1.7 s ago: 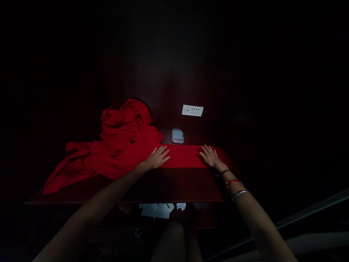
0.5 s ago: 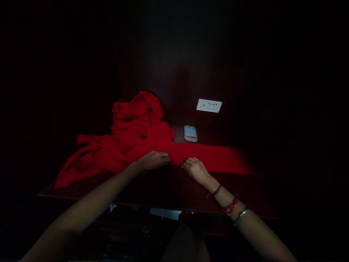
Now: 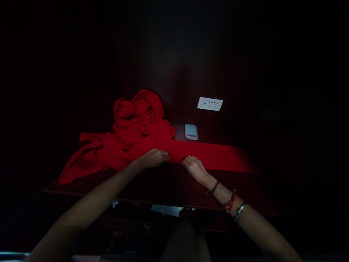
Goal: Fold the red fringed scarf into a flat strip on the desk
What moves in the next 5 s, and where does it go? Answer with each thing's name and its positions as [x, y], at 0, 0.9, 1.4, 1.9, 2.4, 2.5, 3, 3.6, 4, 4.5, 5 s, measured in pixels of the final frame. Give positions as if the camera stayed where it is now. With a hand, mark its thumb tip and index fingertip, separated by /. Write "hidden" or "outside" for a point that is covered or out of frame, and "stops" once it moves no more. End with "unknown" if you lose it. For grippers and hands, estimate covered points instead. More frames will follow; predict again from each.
left hand: [168, 160]/[166, 161] [169, 160]/[166, 161] [165, 161]/[164, 160] [153, 154]/[154, 154] [133, 148]/[138, 143] [135, 149]/[140, 143] [148, 151]/[152, 145] [153, 160]/[155, 157] [146, 158]/[150, 153] [107, 127]/[113, 126] [148, 171]/[155, 152]
right hand: [182, 164]/[183, 165] [176, 163]/[177, 164] [174, 162]/[175, 164] [163, 166]/[165, 158] [170, 154]/[170, 155] [167, 157]/[167, 154] [160, 151]/[158, 150] [176, 148]/[173, 146] [184, 146]/[181, 144] [169, 156]/[165, 153] [167, 171]/[164, 158]

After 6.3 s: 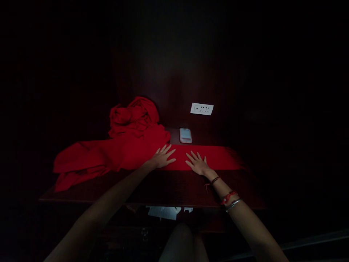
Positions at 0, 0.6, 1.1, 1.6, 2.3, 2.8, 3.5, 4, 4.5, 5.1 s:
left hand: [175, 159]/[174, 150] [170, 157]/[170, 149] [170, 157]/[170, 149] [172, 156]/[172, 148] [176, 164]/[177, 155] [175, 164]/[176, 155] [175, 164]/[176, 155] [176, 165]/[177, 154] [161, 162]/[165, 162] [173, 147]/[173, 144]

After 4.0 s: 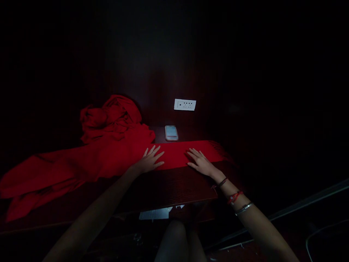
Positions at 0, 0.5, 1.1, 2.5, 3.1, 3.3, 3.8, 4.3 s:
red fringed scarf: [131, 156] [131, 155] [139, 159] [135, 158] [151, 161] [152, 161] [147, 157] [134, 158]
left hand: [163, 164]/[163, 153] [146, 164]/[151, 164] [159, 147]/[159, 144] [179, 127]/[182, 124] [208, 136]/[208, 135] [208, 137]/[208, 137] [208, 144]/[208, 138] [160, 166]/[172, 162]
right hand: [188, 164]/[187, 153] [167, 169]/[165, 165] [168, 165]/[167, 166] [193, 153]/[184, 146] [223, 156]/[217, 153] [222, 158]/[217, 156] [224, 160]/[218, 156] [199, 162]/[195, 155]

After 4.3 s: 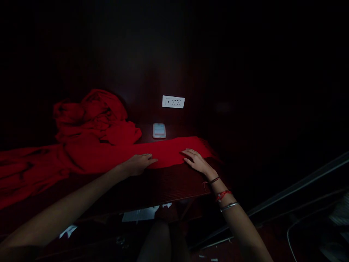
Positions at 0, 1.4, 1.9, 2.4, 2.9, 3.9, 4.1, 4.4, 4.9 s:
left hand: [144, 164]/[158, 160] [151, 161]/[151, 160] [152, 159]/[151, 159] [153, 163]/[153, 159] [151, 162]/[150, 161] [156, 159]/[162, 158] [152, 155]/[155, 150] [162, 153]/[163, 151] [159, 154]/[164, 149]
right hand: [186, 159]/[182, 152] [185, 157]/[184, 158] [178, 162]/[176, 157] [171, 159]/[171, 160] [171, 160]/[172, 161] [171, 164]/[169, 165] stops

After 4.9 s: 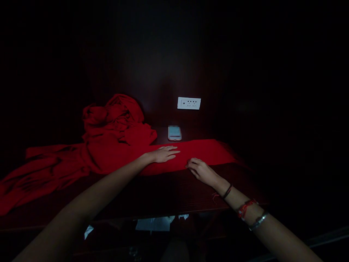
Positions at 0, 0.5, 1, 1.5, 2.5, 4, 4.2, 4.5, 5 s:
red fringed scarf: [128, 156] [128, 156] [127, 158] [128, 158] [130, 159] [136, 160] [135, 160] [133, 150] [131, 151]
left hand: [175, 156]/[180, 152] [175, 175]/[183, 164] [172, 170]/[179, 164] [172, 165]/[172, 154] unknown
right hand: [190, 168]/[185, 170] [190, 169]/[185, 169] [199, 174]/[194, 162] [183, 165]/[177, 159] [191, 146]/[190, 139] [195, 140]/[193, 140] [196, 140]/[195, 140] [198, 135]/[196, 137] [197, 139]/[195, 138]

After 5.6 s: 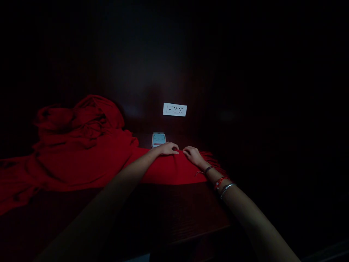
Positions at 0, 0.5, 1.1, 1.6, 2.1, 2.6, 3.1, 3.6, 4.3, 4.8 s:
red fringed scarf: [109, 168] [108, 167] [106, 169] [103, 171] [99, 173] [99, 173] [98, 173] [99, 172] stops
left hand: [178, 153]/[179, 151] [178, 150]/[177, 150] [161, 182]/[163, 167] [148, 185]/[168, 174] [154, 170]/[157, 168] [154, 190]/[160, 186] [155, 191]/[158, 192] [142, 183]/[144, 168] [164, 174]/[164, 162] [163, 174]/[161, 160]
right hand: [184, 151]/[182, 153] [186, 150]/[185, 151] [184, 161]/[184, 154] [192, 177]/[185, 168] [200, 178]/[192, 172] [204, 187]/[196, 182] [206, 189]/[197, 185] [205, 193]/[198, 185] [183, 168]/[184, 159] unknown

